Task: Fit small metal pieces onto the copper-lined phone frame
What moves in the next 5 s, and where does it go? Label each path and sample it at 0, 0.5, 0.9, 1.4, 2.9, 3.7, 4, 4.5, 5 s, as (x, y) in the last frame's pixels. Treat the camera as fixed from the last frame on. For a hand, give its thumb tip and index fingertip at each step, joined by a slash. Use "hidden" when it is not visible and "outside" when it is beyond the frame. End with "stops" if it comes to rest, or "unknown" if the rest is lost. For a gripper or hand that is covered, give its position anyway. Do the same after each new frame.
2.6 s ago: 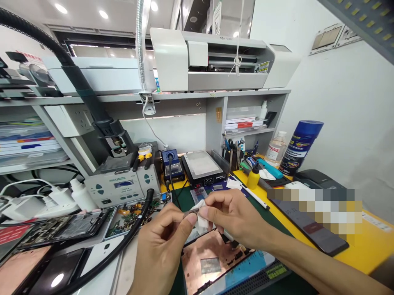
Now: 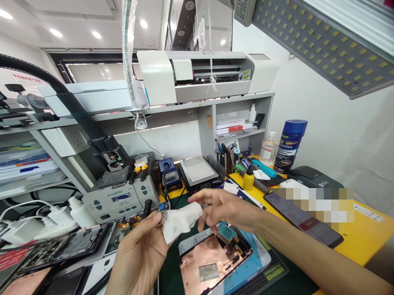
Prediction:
white cleaning wipe: (181, 221) (179, 220) (178, 220) (183, 215) (183, 227) (193, 229) (196, 221) stops
thin metal razor blade: (163, 217) (160, 218) (161, 217) (163, 215) (165, 222) (176, 225) (181, 225) (186, 224) (185, 223)
left hand: (163, 214)/(162, 214) (161, 214)/(160, 212) (162, 216)/(160, 212) (167, 211)/(164, 219) (169, 214)/(161, 224) (179, 216)/(177, 225) (181, 220)/(181, 230) (186, 222)/(189, 233) (181, 220)/(184, 229)
right hand: (207, 225)/(192, 206) (196, 217)/(196, 217) (197, 218)/(200, 223) (198, 208)/(203, 210) (195, 225)/(194, 219) (194, 219)/(193, 219) (195, 214)/(197, 217) (190, 226)/(197, 230) (193, 221)/(196, 232)

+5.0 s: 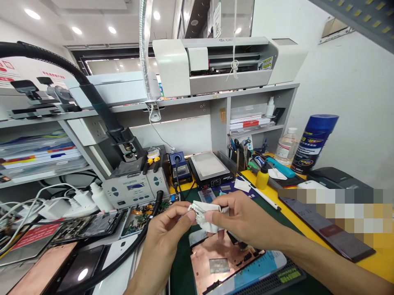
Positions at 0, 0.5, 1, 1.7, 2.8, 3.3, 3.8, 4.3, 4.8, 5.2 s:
white cleaning wipe: (207, 216) (211, 222) (211, 225) (212, 223) (210, 213) (211, 220) (213, 214) (220, 205) (212, 212) (205, 226)
thin metal razor blade: (198, 216) (201, 223) (202, 224) (202, 218) (203, 220) (206, 225) (202, 215) (199, 221) (202, 219) (195, 225)
left hand: (194, 212)/(197, 221) (197, 216)/(197, 233) (197, 218)/(195, 233) (199, 217)/(198, 233) (197, 218)/(194, 234) (201, 220)/(202, 232) (198, 217)/(197, 232) (193, 220)/(190, 235) (195, 219)/(195, 224) (191, 216)/(188, 227)
right hand: (207, 214)/(209, 225) (210, 198)/(215, 231) (205, 220)/(215, 231) (207, 211)/(213, 226) (207, 211)/(210, 217) (206, 213)/(209, 223) (211, 207)/(214, 217) (216, 196)/(220, 209) (214, 213)/(215, 220) (221, 237)/(209, 237)

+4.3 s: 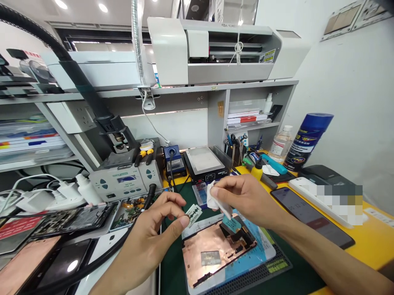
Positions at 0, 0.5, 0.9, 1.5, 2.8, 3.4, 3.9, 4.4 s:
white cleaning wipe: (215, 199) (207, 206) (199, 220) (215, 204) (224, 222) (223, 219) (212, 213) (220, 203)
thin metal razor blade: (193, 215) (196, 213) (189, 219) (190, 213) (200, 215) (200, 214) (193, 204) (192, 206)
left hand: (187, 214)/(183, 229) (189, 213)/(189, 218) (185, 210)/(181, 221) (179, 205)/(180, 221) (194, 219)/(192, 236) (203, 217)/(198, 230) (198, 207)/(193, 228) (195, 210)/(186, 230)
right hand: (211, 190)/(215, 203) (208, 207)/(209, 214) (215, 231)/(202, 232) (212, 195)/(212, 206) (210, 212)/(215, 219) (211, 207)/(216, 218) (207, 206)/(223, 222) (217, 194)/(222, 208)

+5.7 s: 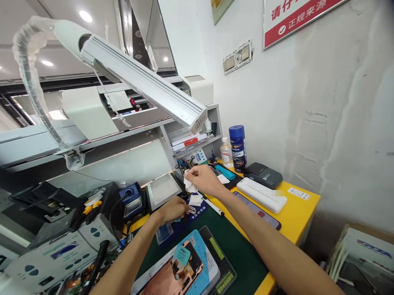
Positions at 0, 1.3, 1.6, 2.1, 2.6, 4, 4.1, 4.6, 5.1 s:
white cleaning wipe: (190, 183) (179, 197) (177, 202) (178, 200) (144, 238) (152, 226) (152, 229) (136, 249) (141, 250)
teal-handled scraper blade: (182, 255) (182, 255) (179, 252) (167, 248) (144, 235) (136, 254) stops
left hand: (192, 211)/(190, 210) outside (168, 266)/(177, 249) (161, 254)/(155, 255) (137, 235)/(138, 242) (130, 252)/(136, 265) (127, 252)/(134, 266) (134, 255)/(135, 274) (134, 256)/(135, 277)
right hand: (186, 175)/(190, 181) (174, 191)/(179, 198) (170, 199)/(178, 204) (170, 197)/(177, 203) (142, 228)/(144, 239) (141, 220)/(154, 225) (141, 217)/(153, 224) (129, 245)/(134, 251) (138, 246)/(146, 252)

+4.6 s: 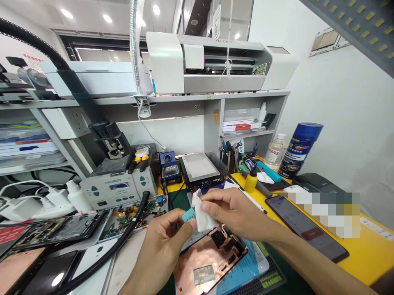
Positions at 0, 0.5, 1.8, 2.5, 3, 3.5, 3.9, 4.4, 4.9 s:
white cleaning wipe: (203, 213) (202, 216) (206, 192) (199, 204) (200, 199) (199, 206) (197, 206) (198, 212) (197, 213)
teal-handled scraper blade: (190, 216) (191, 217) (187, 219) (188, 218) (188, 215) (186, 221) (186, 217) (188, 226) (190, 229)
left hand: (199, 218)/(195, 235) (199, 219)/(196, 238) (195, 218)/(192, 229) (196, 219)/(195, 223) (194, 215)/(194, 218) (194, 221)/(193, 234) (193, 218)/(195, 227) (196, 225)/(194, 240) (195, 227)/(193, 249)
right hand: (200, 207)/(197, 215) (200, 211)/(206, 220) (211, 196)/(211, 203) (199, 213)/(210, 222) (201, 207)/(202, 215) (200, 214)/(207, 222) (200, 215)/(208, 225) (196, 211)/(207, 226) (199, 218)/(206, 227)

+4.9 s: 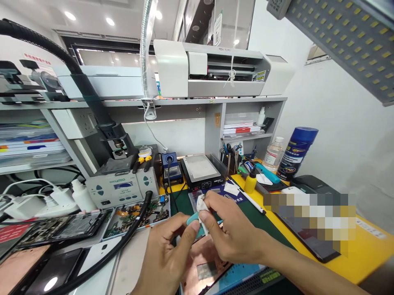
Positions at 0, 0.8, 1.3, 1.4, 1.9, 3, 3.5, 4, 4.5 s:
white cleaning wipe: (202, 210) (212, 200) (214, 215) (213, 217) (211, 213) (204, 203) (204, 213) (202, 206) (210, 203)
teal-handled scraper blade: (196, 225) (196, 223) (192, 213) (191, 214) (197, 214) (197, 221) stops
left hand: (200, 222)/(199, 244) (195, 218)/(201, 233) (181, 225)/(193, 211) (180, 228)/(194, 214) (189, 222)/(187, 200) (204, 218)/(203, 221) (208, 222)/(209, 225) (207, 222)/(206, 228) (200, 217)/(202, 224)
right hand: (204, 214)/(211, 223) (209, 192)/(214, 209) (210, 210)/(218, 222) (209, 214)/(218, 224) (206, 215)/(220, 224) (209, 209)/(215, 222) (205, 222)/(207, 224) (209, 204)/(211, 215) (204, 205)/(212, 215)

